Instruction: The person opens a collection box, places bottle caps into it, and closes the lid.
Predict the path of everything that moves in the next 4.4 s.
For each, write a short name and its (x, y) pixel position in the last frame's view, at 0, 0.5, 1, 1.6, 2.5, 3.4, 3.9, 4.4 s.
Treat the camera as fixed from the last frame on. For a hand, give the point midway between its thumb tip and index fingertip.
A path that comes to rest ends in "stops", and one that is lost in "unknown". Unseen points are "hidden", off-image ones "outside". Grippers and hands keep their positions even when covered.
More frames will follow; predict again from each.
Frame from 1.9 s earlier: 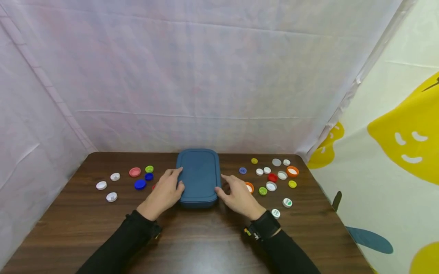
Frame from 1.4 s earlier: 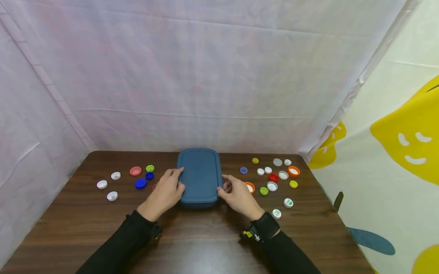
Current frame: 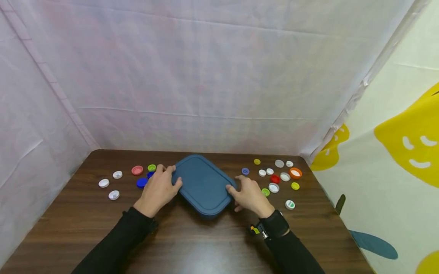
blue plastic box base: (206, 216) (206, 210) (205, 205) (204, 205) (205, 215) stops
blue plastic box lid: (204, 183) (205, 183) (206, 180) (204, 182) (205, 191) stops
left hand: (176, 174) (175, 177) (175, 178) (173, 183) (174, 190) (174, 191) (177, 191) (176, 198)
right hand: (228, 182) (233, 182) (234, 177) (232, 176) (234, 183) (218, 201) (212, 212) (212, 213)

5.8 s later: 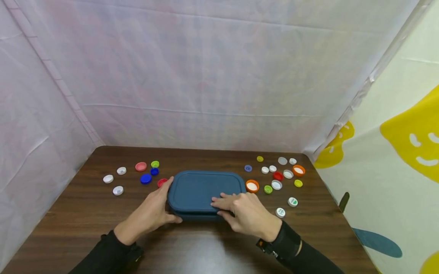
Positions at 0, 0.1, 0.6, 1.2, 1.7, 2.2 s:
blue plastic box base: (204, 217) (205, 217) (207, 208) (208, 200) stops
blue plastic box lid: (207, 191) (207, 190) (209, 184) (221, 154) (225, 150) (219, 158)
left hand: (178, 197) (176, 197) (176, 189) stops
right hand: (213, 208) (213, 205) (219, 194) (239, 163) (242, 157) (231, 146)

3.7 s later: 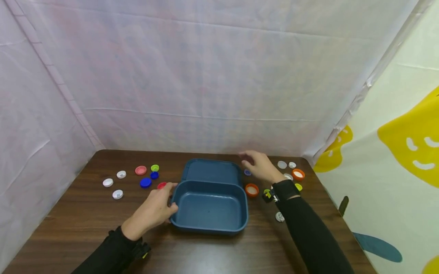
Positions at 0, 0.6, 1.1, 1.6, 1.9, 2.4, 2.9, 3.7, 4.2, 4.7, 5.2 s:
large orange cap with white inside: (252, 190) (252, 190) (252, 190) (252, 190) (252, 189) (248, 180) (225, 203) (224, 208) stops
right hand: (238, 158) (250, 175) (247, 186) (245, 190) (246, 189) (241, 181) (220, 203) (221, 196) (231, 184) (245, 170) (243, 170)

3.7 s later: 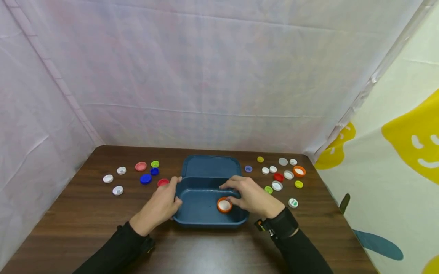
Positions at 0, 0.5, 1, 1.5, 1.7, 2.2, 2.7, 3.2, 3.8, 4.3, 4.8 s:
small purple-blue bottle cap: (248, 169) (248, 169) (248, 169) (248, 169) (249, 169) (249, 171) (250, 173) (241, 179) (228, 198) (225, 204) (225, 204)
right hand: (222, 194) (231, 181) (245, 168) (244, 167) (242, 168) (243, 173) (242, 175) (234, 181) (223, 200) (232, 185) (253, 173)

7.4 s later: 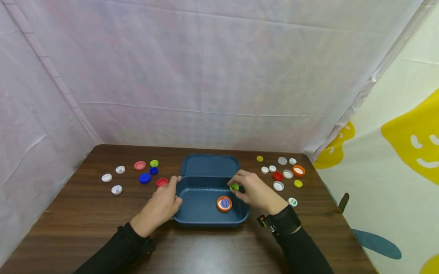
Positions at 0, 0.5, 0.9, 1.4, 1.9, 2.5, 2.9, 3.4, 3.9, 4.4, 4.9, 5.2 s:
lime green bottle cap: (235, 186) (232, 196) stops
small dark yellow bottle cap: (260, 158) (260, 158) (260, 158) (260, 158) (260, 158) (258, 163) (257, 163) (246, 173) (240, 187) (237, 206) stops
right hand: (229, 189) (229, 191) (231, 183) (251, 161) (254, 157) (252, 163) (251, 164) (241, 176) (233, 190) (232, 192) (236, 183) (244, 175)

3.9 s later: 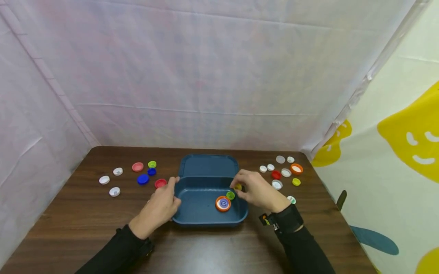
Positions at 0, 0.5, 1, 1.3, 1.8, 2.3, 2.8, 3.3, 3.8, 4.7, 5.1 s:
small dark yellow bottle cap: (238, 186) (235, 206) stops
translucent white bottle cap: (281, 159) (281, 159) (281, 159) (281, 159) (279, 159) (278, 159) (277, 159) (275, 162) (270, 163) (247, 176) (233, 189)
right hand: (231, 190) (231, 191) (234, 182) (242, 174) (263, 160) (272, 156) (272, 161) (270, 163) (264, 162) (240, 177) (228, 192)

